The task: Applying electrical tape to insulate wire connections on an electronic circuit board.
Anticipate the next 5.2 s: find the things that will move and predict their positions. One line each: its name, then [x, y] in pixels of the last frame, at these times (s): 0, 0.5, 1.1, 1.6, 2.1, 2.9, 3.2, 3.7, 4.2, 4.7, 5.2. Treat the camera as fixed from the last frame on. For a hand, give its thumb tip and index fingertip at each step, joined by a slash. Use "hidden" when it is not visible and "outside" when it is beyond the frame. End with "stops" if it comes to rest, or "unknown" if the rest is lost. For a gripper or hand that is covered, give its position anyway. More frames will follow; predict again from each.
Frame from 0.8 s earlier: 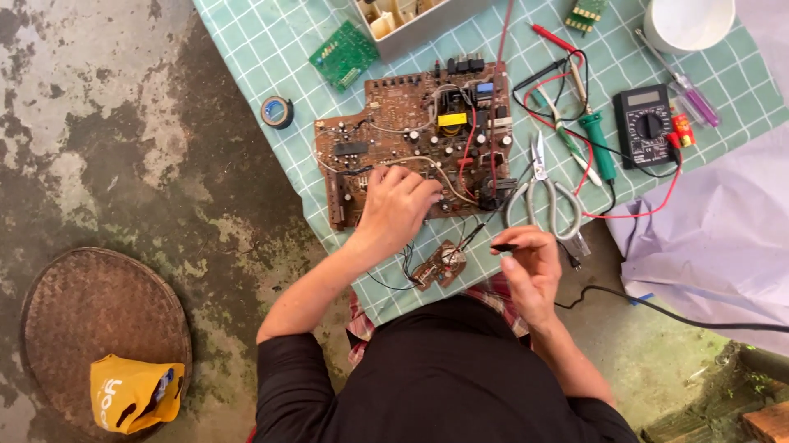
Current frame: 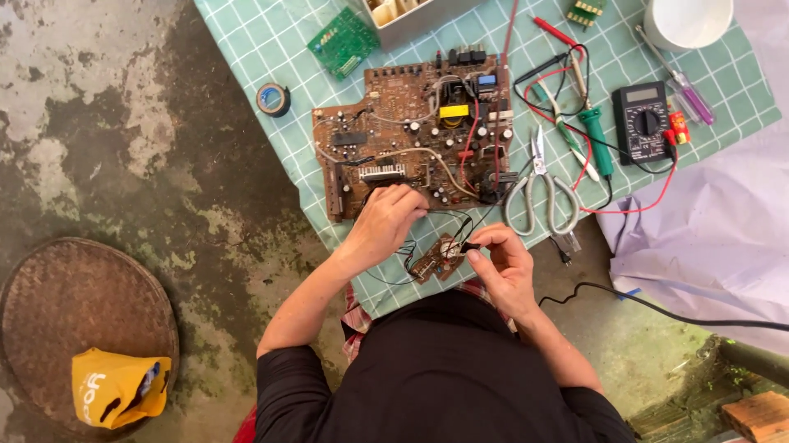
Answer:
piece of black electrical tape: [470, 246] [457, 239] [478, 236] [506, 226] [486, 233] [466, 241] [455, 237] [477, 240] [490, 225] [499, 218] [489, 212]
small brown circuit board: [438, 260] [438, 260] [438, 260] [440, 258] [400, 258] [389, 258] [390, 260] [386, 253] [396, 255] [392, 254] [382, 262]
thin black wires: [464, 228] [464, 228] [464, 228] [467, 223] [437, 257] [427, 245] [423, 242] [432, 253] [451, 247] [451, 238] [431, 239]
left hand: [425, 212]/[423, 212] [430, 189]/[437, 193] [403, 234]/[408, 212] [444, 265]/[443, 243] [403, 257]/[403, 259] [410, 255]/[414, 240] [411, 248]/[412, 245] [388, 247]/[392, 242] [448, 258]/[446, 235] [437, 251]/[435, 248] [400, 299]/[398, 290]
right hand: [471, 252]/[476, 242] [460, 245]/[466, 237] [480, 240]/[486, 234] [507, 229]/[515, 225] [484, 237]/[490, 230] [469, 249]/[476, 239] [452, 261]/[464, 234] [468, 257]/[484, 237] [473, 233]/[498, 226] [479, 226]/[507, 220] [471, 226]/[498, 213]

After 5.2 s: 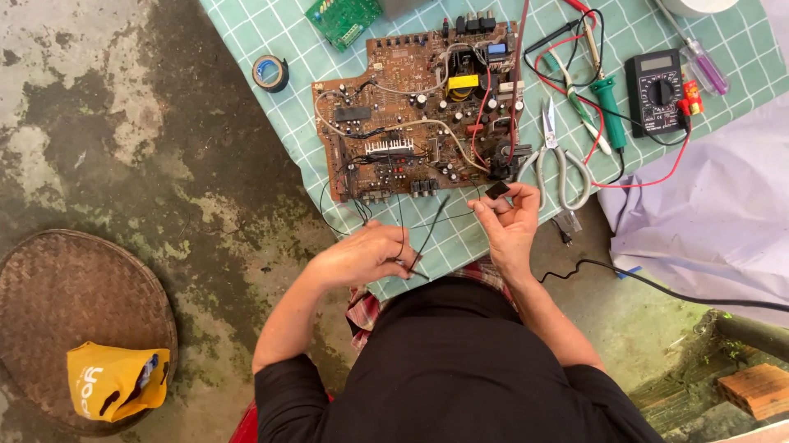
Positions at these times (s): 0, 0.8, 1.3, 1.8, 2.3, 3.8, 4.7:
piece of black electrical tape: [497, 190] [488, 206] [440, 187] [494, 208] [513, 213] [471, 196] [463, 229]
small brown circuit board: [393, 241] [375, 257] [375, 257] [375, 257] [374, 248] [374, 235] [372, 230]
thin black wires: [439, 219] [419, 232] [417, 229] [443, 246] [448, 243] [424, 235] [442, 230]
left hand: [409, 279]/[407, 271] [399, 227]/[423, 218] [410, 232]/[411, 225] [333, 224]/[340, 227] [378, 235]/[366, 203] [385, 239]/[354, 212] [460, 236]/[465, 241]
right hand: [478, 205]/[506, 191] [464, 212]/[499, 203] [431, 208]/[451, 185] [481, 221]/[505, 208] [501, 222]/[526, 212] [469, 204]/[481, 193] [465, 245]/[469, 229]

